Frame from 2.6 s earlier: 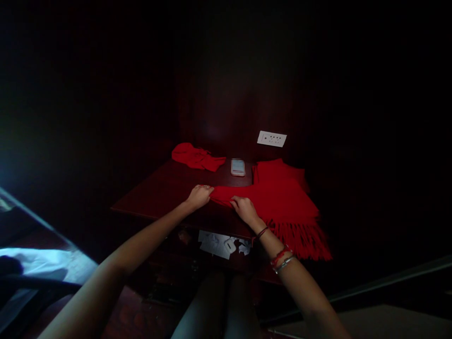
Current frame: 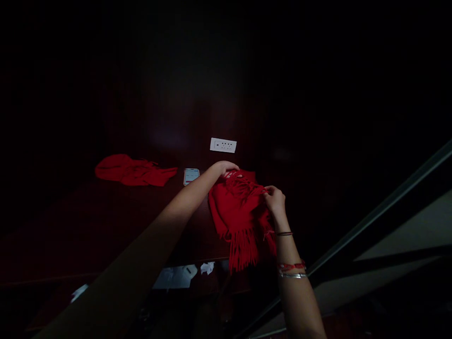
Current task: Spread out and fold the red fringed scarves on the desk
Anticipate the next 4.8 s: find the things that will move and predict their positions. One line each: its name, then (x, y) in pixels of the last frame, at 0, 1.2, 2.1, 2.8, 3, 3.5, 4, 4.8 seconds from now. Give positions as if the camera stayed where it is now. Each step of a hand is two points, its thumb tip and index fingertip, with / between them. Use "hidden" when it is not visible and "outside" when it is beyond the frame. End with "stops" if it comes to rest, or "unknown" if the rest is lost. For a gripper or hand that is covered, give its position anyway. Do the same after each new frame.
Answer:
red fringed scarf: (237, 201) (234, 205) (238, 207) (238, 206) (239, 187) (169, 196) (164, 221) (159, 214)
left hand: (242, 173)/(241, 175) (226, 196)/(221, 193) (227, 197)/(228, 192) (236, 193)/(235, 188) (239, 169)/(240, 165) (151, 202)/(162, 197) (144, 224)/(152, 205) (130, 215)/(138, 203)
right hand: (264, 193)/(262, 190) (238, 194)/(234, 182) (245, 197)/(232, 188) (251, 195)/(245, 190) (257, 172)/(253, 165) (182, 200)/(180, 197) (188, 206)/(195, 201) (197, 185)/(199, 186)

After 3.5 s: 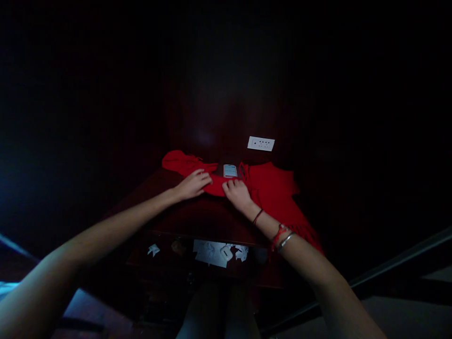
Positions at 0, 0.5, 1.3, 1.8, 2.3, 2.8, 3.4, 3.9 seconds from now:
red fringed scarf: (218, 186) (211, 206) (207, 200) (217, 202) (214, 205) (212, 206) stops
left hand: (204, 188)/(212, 186) (199, 205)/(203, 192) (187, 198)/(190, 190) (173, 194)/(180, 189) (240, 198)/(240, 190) (238, 199)/(237, 192) (243, 192)/(244, 192) (239, 189)/(241, 188)
right hand: (228, 190)/(225, 188) (229, 196)/(234, 194) (238, 179)/(239, 181) (275, 194)/(277, 191) (264, 201)/(265, 199) (276, 189)/(275, 188) (253, 198)/(254, 195) unknown

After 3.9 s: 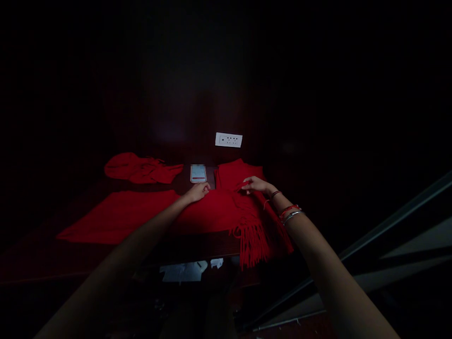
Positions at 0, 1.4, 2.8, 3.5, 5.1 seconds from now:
left hand: (208, 192)/(210, 191) (220, 208)/(221, 200) (219, 208)/(220, 200) unknown

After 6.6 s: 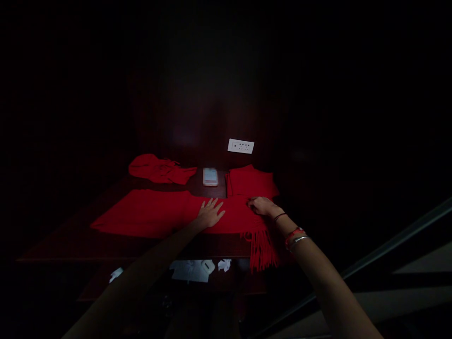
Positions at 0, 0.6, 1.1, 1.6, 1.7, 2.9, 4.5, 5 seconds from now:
right hand: (254, 208)/(249, 209) (252, 207)/(247, 207) (250, 203)/(245, 202) (257, 199)/(253, 198) (249, 200)/(245, 198) (246, 209)/(243, 207) (176, 223)/(175, 204) unknown

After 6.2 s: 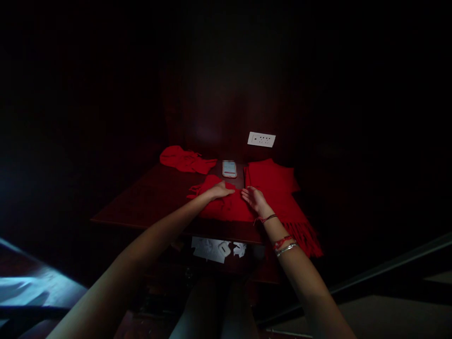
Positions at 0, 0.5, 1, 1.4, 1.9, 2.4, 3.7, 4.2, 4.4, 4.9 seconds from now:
red fringed scarf: (227, 204) (219, 199) (217, 198) (220, 198) (223, 201) (229, 200) (240, 204) stops
left hand: (233, 190)/(227, 181) (203, 188)/(199, 191) (213, 172)/(213, 173) (227, 168)/(228, 168) (213, 196)/(206, 175) unknown
right hand: (249, 188)/(243, 187) (223, 190)/(225, 183) (221, 182)/(222, 176) (236, 178)/(237, 173) (246, 187)/(254, 177) (255, 179)/(253, 176) (276, 193)/(276, 180) (260, 222)/(257, 209) (266, 197)/(263, 197) (269, 198)/(271, 195)

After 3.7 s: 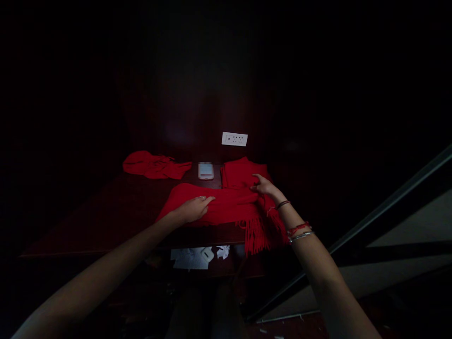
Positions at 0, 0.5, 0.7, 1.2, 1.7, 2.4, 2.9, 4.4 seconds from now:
red fringed scarf: (218, 205) (216, 206) (218, 206) (217, 205) (217, 207) (215, 206) (215, 206) (206, 204)
left hand: (205, 208)/(213, 199) (200, 210)/(203, 214) (209, 206)/(206, 210) (216, 190)/(217, 191) (208, 198)/(209, 201) (210, 192)/(212, 192) (213, 185)/(212, 188) (173, 186)/(172, 176)
right hand: (251, 190)/(251, 178) (239, 221)/(235, 208) (243, 195)/(240, 195) (246, 196)/(247, 193) (236, 193)/(237, 185) (258, 195)/(255, 196) (237, 213)/(232, 201) (222, 220)/(214, 210)

